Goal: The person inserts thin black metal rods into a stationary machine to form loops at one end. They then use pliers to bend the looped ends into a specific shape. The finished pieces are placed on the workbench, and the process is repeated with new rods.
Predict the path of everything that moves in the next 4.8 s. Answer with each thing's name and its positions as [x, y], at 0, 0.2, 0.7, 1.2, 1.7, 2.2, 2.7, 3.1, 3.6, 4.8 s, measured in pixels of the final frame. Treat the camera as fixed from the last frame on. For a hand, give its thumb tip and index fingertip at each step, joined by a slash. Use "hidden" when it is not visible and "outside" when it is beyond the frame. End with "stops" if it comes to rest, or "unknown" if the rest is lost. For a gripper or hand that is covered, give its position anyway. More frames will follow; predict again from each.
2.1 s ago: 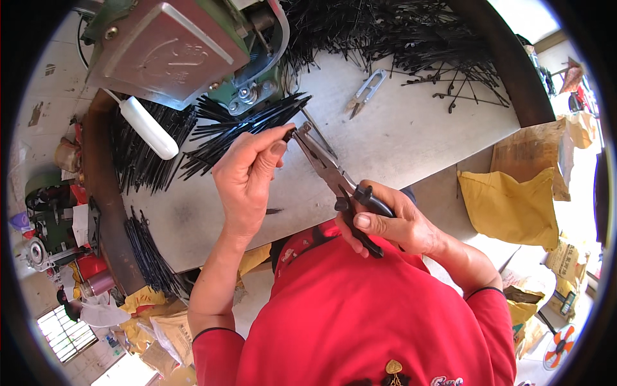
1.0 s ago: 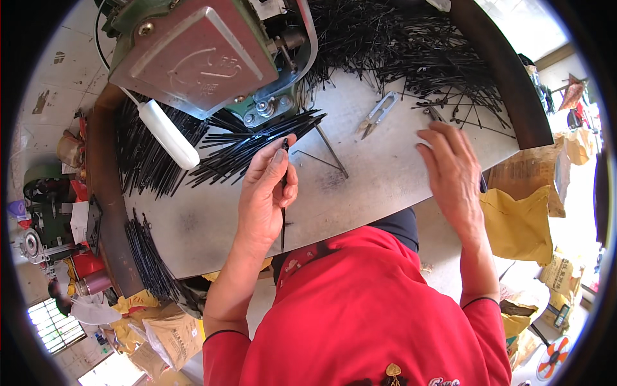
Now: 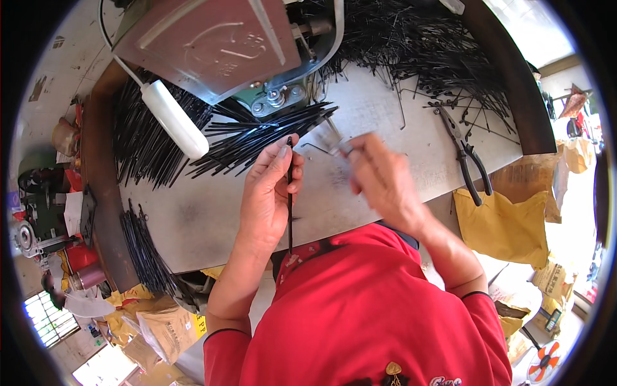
light blue thread snips: [335, 142] [312, 173] [326, 155] [327, 150] [325, 142] [386, 79] [376, 85] stops
black metal rod: [290, 196] [297, 203] [301, 199] [301, 199] [301, 198] [305, 214] [286, 211] [288, 211] [247, 178] [275, 159]
short black rod with hinged wire: [334, 127] [334, 127] [334, 127] [334, 127] [334, 127] [334, 127] [332, 138] [335, 146] [324, 183] [294, 120]
left hand: [284, 150]/[293, 137] [289, 151]/[296, 138] [297, 149]/[303, 138] [297, 147]/[302, 137] [295, 147]/[300, 138] [310, 171]/[314, 164] [282, 165]/[285, 154] [284, 167]/[286, 154] [250, 126]/[249, 117] [270, 108]/[268, 97]
right hand: [357, 156]/[355, 153] [326, 180]/[334, 175] [332, 168]/[341, 167] [328, 165]/[337, 171] [329, 154]/[338, 162] [381, 89]/[388, 99] [344, 148]/[348, 146] [344, 152]/[346, 145] [345, 182]/[343, 174] [291, 118]/[291, 114]

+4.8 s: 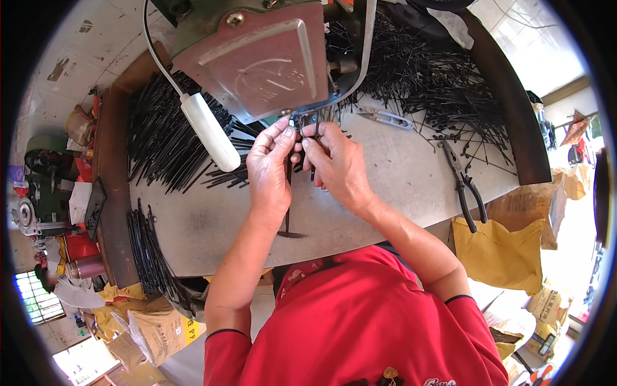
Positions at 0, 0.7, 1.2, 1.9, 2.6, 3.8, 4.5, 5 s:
black metal rod: [289, 179] [293, 180] [272, 187] [306, 195] [301, 192] [306, 159] [251, 138] [260, 136]
short black rod with hinged wire: [315, 147] [315, 147] [320, 144] [306, 163] [324, 158] [334, 135] [333, 119] [333, 122]
left hand: [290, 131]/[288, 120] [290, 131]/[289, 120] [287, 127]/[283, 124] [305, 177]/[303, 161] [305, 185]/[306, 164] [290, 169]/[285, 149] [261, 130]/[253, 130] [266, 131]/[258, 132]
right hand: [309, 143]/[308, 139] [308, 141]/[309, 139] [308, 135]/[313, 144] [301, 149]/[303, 145] [323, 152]/[321, 138] [335, 132]/[331, 136] [341, 117]/[333, 116] [343, 118]/[336, 118]

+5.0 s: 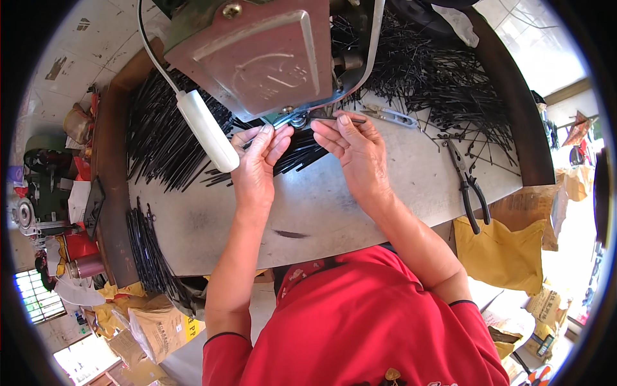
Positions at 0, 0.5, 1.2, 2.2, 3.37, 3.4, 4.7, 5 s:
black-handled pliers: [466, 180] [466, 180] [466, 180] [466, 180] [450, 176] [449, 175] [497, 173] [497, 173]
black metal rod: [260, 132] [264, 132] [263, 134] [258, 134] [241, 177] [244, 178] [248, 201] [249, 204]
short black rod with hinged wire: [336, 119] [338, 114] [337, 115] [337, 107] [240, 171] [242, 172] [244, 191] [245, 195]
left hand: [267, 127]/[259, 129] [267, 127]/[264, 128] [266, 130]/[261, 131] [265, 125]/[263, 126] [215, 132]/[221, 124] [217, 132]/[224, 123] [226, 147]/[231, 134] [230, 152]/[234, 141]
right hand: [347, 115]/[339, 115] [350, 112]/[342, 112] [346, 111]/[338, 111] [343, 102]/[336, 108] [457, 186]/[467, 169] [458, 187]/[468, 170] [475, 159]/[475, 152] [475, 155]/[473, 149]

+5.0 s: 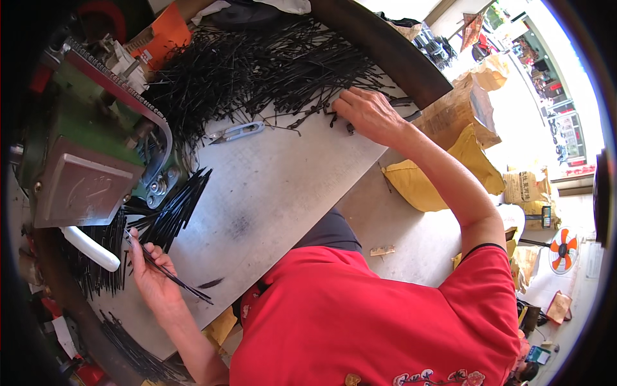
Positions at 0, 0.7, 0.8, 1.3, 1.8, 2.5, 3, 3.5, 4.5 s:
black metal rod: [170, 275] [190, 254] [187, 245] [183, 243] [183, 243] [183, 243] [189, 243] [201, 242] [196, 230]
short black rod with hinged wire: [162, 269] [167, 253] [168, 251] [173, 238] [174, 238] [174, 238] [180, 241] [192, 238] [189, 229]
thin black rod with end fitting: [335, 114] [208, 177] [185, 190] [217, 225] [215, 225] [213, 222] [224, 221] [225, 221] [217, 219]
left hand: [131, 241]/[131, 229] [155, 214]/[156, 206] [160, 206]/[158, 198] [158, 193]/[157, 187] [158, 191]/[156, 187] [158, 193]/[156, 187] [165, 202]/[165, 204] [168, 198]/[168, 203] [162, 192]/[160, 201]
right hand: [349, 114]/[343, 109] [227, 175]/[224, 168] [191, 194]/[195, 185] [170, 184]/[176, 191] [168, 184]/[171, 191] [162, 185]/[164, 189] [173, 190]/[180, 196] [182, 196]/[179, 199] [172, 189]/[171, 197]

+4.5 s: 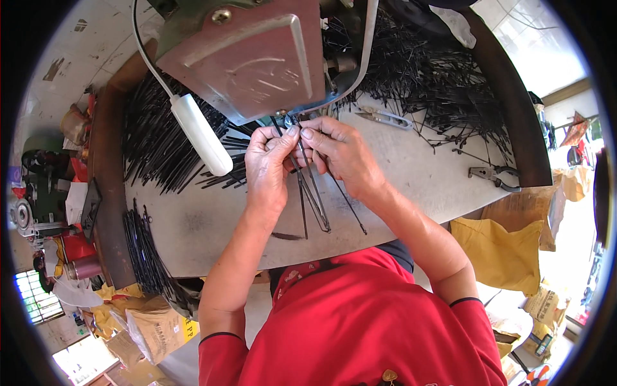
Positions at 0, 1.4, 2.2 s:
black metal rod: [306, 181] [311, 183] [304, 201]
short black rod with hinged wire: [299, 177] [301, 179] [294, 193]
thin black rod with end fitting: [336, 183] [334, 187] [330, 199]
right hand: [309, 133]/[301, 138] [312, 139]/[300, 137] [308, 148]/[297, 145]

